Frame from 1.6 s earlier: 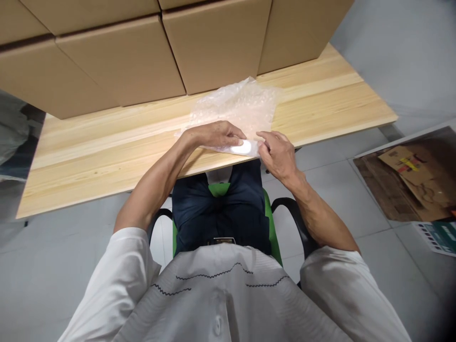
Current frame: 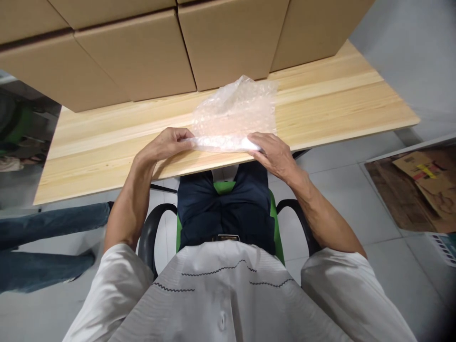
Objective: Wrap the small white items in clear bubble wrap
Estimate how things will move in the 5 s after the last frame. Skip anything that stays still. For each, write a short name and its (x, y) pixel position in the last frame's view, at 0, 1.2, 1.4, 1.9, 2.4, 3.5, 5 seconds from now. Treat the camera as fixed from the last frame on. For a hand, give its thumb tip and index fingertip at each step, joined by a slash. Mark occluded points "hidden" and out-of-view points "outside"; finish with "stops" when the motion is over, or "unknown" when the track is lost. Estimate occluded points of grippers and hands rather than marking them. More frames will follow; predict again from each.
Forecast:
left hand: (197, 147)/(194, 144) (193, 143)/(193, 136) (197, 146)/(199, 138) (195, 146)/(195, 146) (195, 139)/(197, 137) (237, 167)/(240, 140) (245, 152)/(248, 143)

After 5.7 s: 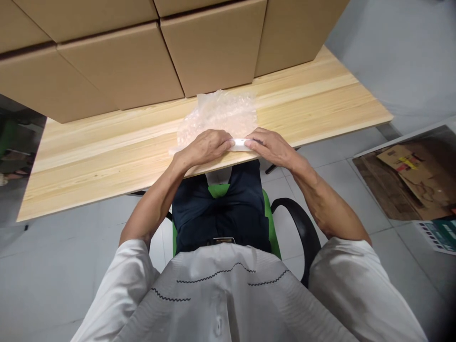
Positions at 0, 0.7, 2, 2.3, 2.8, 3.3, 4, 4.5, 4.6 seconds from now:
clear bubble wrap sheet: (222, 119) (227, 121) (219, 123) (219, 116) (213, 121) (216, 122) (217, 121) (221, 125) (224, 126)
left hand: (234, 142)/(228, 151) (212, 139)/(212, 142) (179, 139)/(187, 134) (228, 146)/(232, 128) (237, 150)/(235, 134) (239, 152)/(242, 138) (225, 150)/(232, 139) (226, 138)/(222, 141) (225, 134)/(220, 139)
right hand: (244, 143)/(243, 148) (247, 132)/(246, 139) unknown

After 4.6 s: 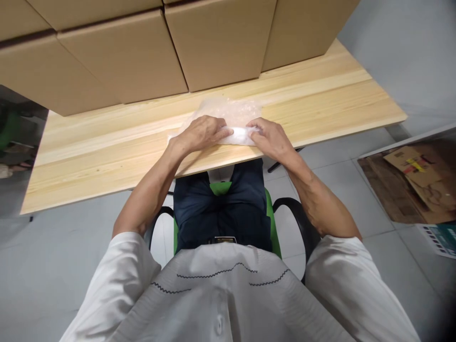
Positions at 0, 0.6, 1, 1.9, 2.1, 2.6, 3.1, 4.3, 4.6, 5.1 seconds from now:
clear bubble wrap sheet: (228, 123) (221, 124) (217, 121) (217, 119) (215, 117) (219, 121) (230, 125) (202, 118) (205, 119) (213, 120)
small white oval item: (239, 134) (234, 132) (233, 133) (236, 134) (237, 134) (234, 133) (233, 124) hidden hidden (223, 124)
left hand: (229, 131)/(223, 136) (203, 112)/(199, 112) (193, 106)/(186, 103) (235, 141)/(241, 128) (233, 141)/(238, 126) (225, 139)/(229, 131) (217, 119)/(215, 123) (235, 131)/(231, 110) (229, 137)/(222, 111) (219, 130)/(213, 107)
right hand: (252, 134)/(244, 129) (252, 132)/(245, 129) (251, 132)/(245, 129) (261, 128)/(253, 122) (243, 144)/(234, 129) (246, 136)/(239, 133) (252, 126)/(247, 129) (226, 130)/(219, 111) (230, 135)/(224, 113) (230, 137)/(226, 115)

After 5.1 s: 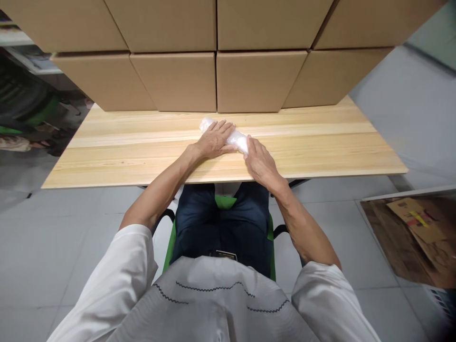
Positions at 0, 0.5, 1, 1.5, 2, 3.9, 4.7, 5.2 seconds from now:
clear bubble wrap sheet: (234, 138) (228, 139) (228, 140) (225, 141) (223, 142) (222, 140) (215, 143) (218, 136)
small white oval item: (242, 143) (235, 144) (234, 146) (229, 145) (225, 147) hidden hidden hidden
left hand: (238, 148)/(236, 128) (233, 131)/(232, 127) (234, 133)/(232, 128) (231, 133)/(231, 129) (229, 133)/(230, 127) (221, 130)/(219, 131) (211, 128)/(213, 130) (220, 136)/(211, 124)
right hand: (247, 156)/(246, 136) (237, 163)/(239, 142) (231, 173)/(237, 150) (231, 177)/(234, 156) (230, 181)/(230, 166) (226, 152)/(218, 130) (220, 149)/(211, 131) (215, 150)/(220, 124)

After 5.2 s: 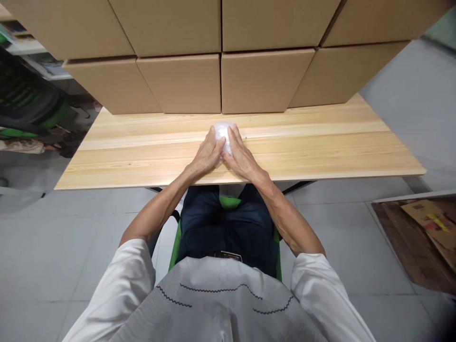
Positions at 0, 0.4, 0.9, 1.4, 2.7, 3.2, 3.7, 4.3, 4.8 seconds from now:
clear bubble wrap sheet: (223, 137) (222, 136) (220, 134) (221, 133) (225, 132) (225, 132) (223, 130) (224, 130) (211, 122)
left hand: (225, 137)/(216, 125) (223, 143)/(219, 130) (223, 143)/(218, 131) (226, 141)/(222, 132) (235, 138)/(233, 119) (235, 141)/(231, 119) (238, 143)/(235, 123) (239, 140)/(233, 117) (218, 137)/(218, 115)
right hand: (219, 152)/(225, 125) (222, 150)/(224, 129) (221, 150)/(222, 129) (223, 148)/(223, 129) (271, 179)/(256, 172) unknown

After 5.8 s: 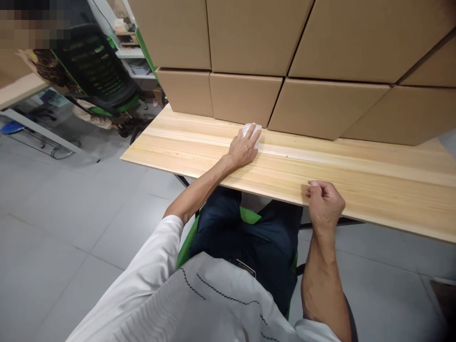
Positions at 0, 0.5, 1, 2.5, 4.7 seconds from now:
clear bubble wrap sheet: (251, 133) (249, 142) (249, 142) (249, 142) (276, 158)
left hand: (253, 151)/(260, 131) (204, 114)/(207, 138) (226, 138)/(222, 163) (259, 123)/(247, 107) (272, 169)/(278, 137)

